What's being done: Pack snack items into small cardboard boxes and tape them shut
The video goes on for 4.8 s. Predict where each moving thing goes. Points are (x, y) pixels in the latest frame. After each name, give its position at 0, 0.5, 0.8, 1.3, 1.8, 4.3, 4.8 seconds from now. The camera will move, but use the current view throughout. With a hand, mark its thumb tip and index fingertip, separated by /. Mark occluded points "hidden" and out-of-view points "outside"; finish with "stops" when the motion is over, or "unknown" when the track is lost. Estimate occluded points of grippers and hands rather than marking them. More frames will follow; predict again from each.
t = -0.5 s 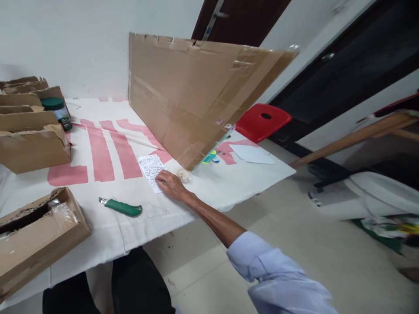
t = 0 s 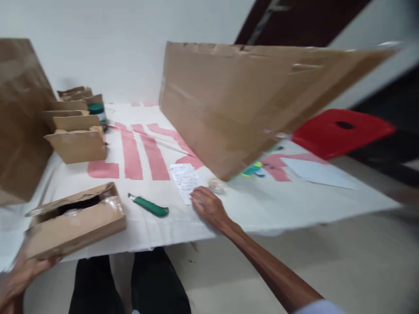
right hand: (191, 197)/(186, 199) (132, 207)/(127, 203) (121, 213)/(118, 204) (114, 214)/(112, 210) (116, 205)/(108, 209) (217, 177)/(218, 173) (217, 177)/(213, 175)

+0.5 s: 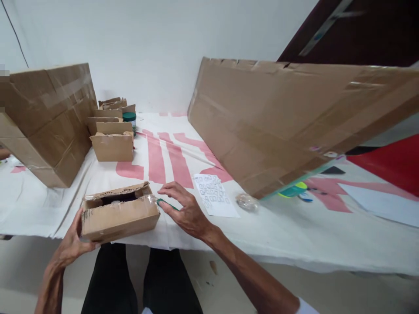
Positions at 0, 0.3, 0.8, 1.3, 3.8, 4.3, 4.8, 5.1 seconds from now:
right hand: (162, 200)/(157, 196) (151, 204)/(149, 195) (145, 203)/(144, 200) (148, 195)/(142, 197) (253, 191)/(254, 187) (252, 191)/(248, 189) (250, 199)/(245, 194) (250, 199)/(251, 192)

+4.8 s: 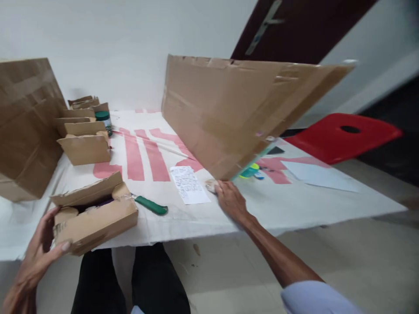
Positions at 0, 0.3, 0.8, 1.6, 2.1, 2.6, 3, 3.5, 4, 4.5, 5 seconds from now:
small cardboard box: (94, 217) (105, 221) (101, 226) (102, 226) (107, 231) (110, 233) (110, 232) (113, 231) (107, 239) (106, 227) (106, 227)
purple snack pack: (97, 206) (97, 206) (97, 206) (97, 206) (97, 206) (104, 228) (105, 227) (104, 229) (95, 220) (59, 195) (72, 172)
left hand: (68, 236)/(59, 209) (71, 250)/(65, 210) (72, 253)/(66, 212) (74, 252)/(68, 213) (70, 253)/(68, 212) (77, 260)/(68, 212) (77, 260)/(67, 212) (78, 257)/(68, 212) (70, 247)/(53, 202) (42, 220)/(38, 183) (65, 196)/(61, 167)
right hand: (217, 187)/(214, 183) (217, 187)/(218, 180) (105, 218)/(99, 217) (98, 216)/(96, 222) (113, 275)/(114, 276) (116, 229)/(113, 222) (114, 220)/(115, 219) (110, 218)/(115, 224) (100, 198)/(100, 204) (83, 204)/(76, 168) (81, 177)/(82, 169)

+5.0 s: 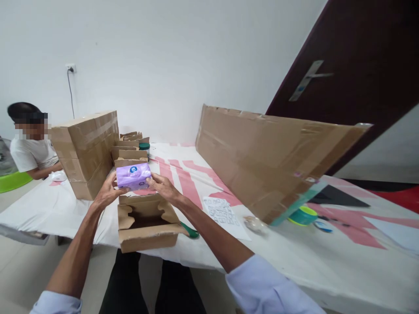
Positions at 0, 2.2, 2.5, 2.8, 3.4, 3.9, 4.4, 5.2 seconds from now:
small cardboard box: (149, 225) (149, 225) (149, 225) (149, 225) (149, 225) (149, 225) (154, 220) (156, 208)
purple snack pack: (134, 177) (223, 187) (187, 183) (152, 180) (143, 176) (136, 178) (136, 176) (141, 167)
left hand: (130, 190)/(126, 173) (120, 214)/(118, 208) (133, 195)/(128, 185) (143, 193)/(137, 174) (138, 188)/(135, 175) (132, 190)/(126, 177) (134, 186)/(130, 176) (139, 175)/(135, 167)
right hand: (144, 179)/(139, 176) (223, 198)/(224, 186) (189, 193)/(190, 179) (155, 191)/(157, 173) (147, 186)/(147, 172) (148, 183)/(147, 179) (172, 208)/(167, 200) (172, 198)/(167, 204)

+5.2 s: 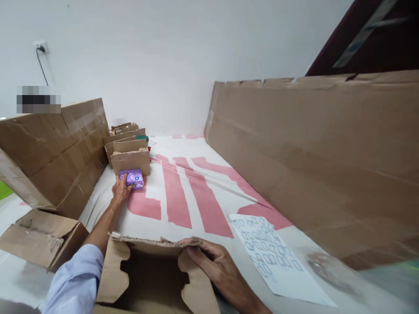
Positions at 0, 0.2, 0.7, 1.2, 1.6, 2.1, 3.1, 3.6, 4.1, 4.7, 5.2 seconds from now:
small cardboard box: (156, 279) (154, 279) (137, 216) (124, 197) (125, 186) stops
green utility knife: (216, 289) (216, 289) (216, 289) (216, 289) (201, 263) (200, 267) (201, 266) (201, 267) (204, 269) stops
small taped cardboard box: (44, 238) (44, 238) (44, 238) (44, 238) (44, 238) (44, 238) (111, 292) (136, 313) (144, 298) stops
left hand: (133, 185)/(127, 174) (129, 191)/(122, 176) (102, 267)/(105, 260) (143, 211)/(138, 221) (138, 195)/(138, 205) (146, 249)/(146, 240) (71, 302)/(69, 269) outside/(96, 259) outside/(88, 287) outside/(92, 299) outside/(100, 287)
right hand: (185, 245)/(176, 248) (184, 243)/(174, 244) (159, 193)/(162, 200) (160, 205)/(159, 201) (202, 269)/(196, 254) (200, 270)/(196, 256) (204, 271)/(199, 257) stops

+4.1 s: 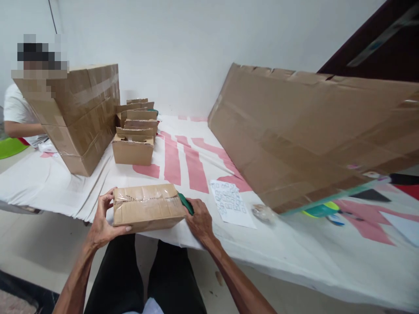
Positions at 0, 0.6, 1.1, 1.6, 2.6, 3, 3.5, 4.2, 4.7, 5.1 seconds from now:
green utility knife: (186, 203) (186, 204) (186, 204) (186, 204) (192, 220) (192, 220) (192, 220) (192, 220) hidden hidden
small taped cardboard box: (148, 208) (149, 207) (148, 208) (149, 208) (154, 209) (161, 209) (159, 209) (153, 202) (146, 196) (148, 197)
left hand: (130, 227)/(113, 200) (129, 226)/(116, 204) (128, 226)/(120, 201) (128, 226)/(122, 201) (136, 238)/(131, 200) (144, 248)/(140, 199) (139, 242)/(137, 197) (133, 230)/(126, 187) (152, 226)/(139, 184) (156, 226)/(142, 186)
right hand: (185, 206)/(183, 201) (186, 207)/(184, 200) (185, 206)/(183, 200) (186, 207)/(183, 200) (187, 199)/(183, 195) (194, 202)/(190, 197) (192, 203)/(188, 198) (190, 199)/(186, 195) (147, 201)/(142, 204) (146, 195)/(148, 202)

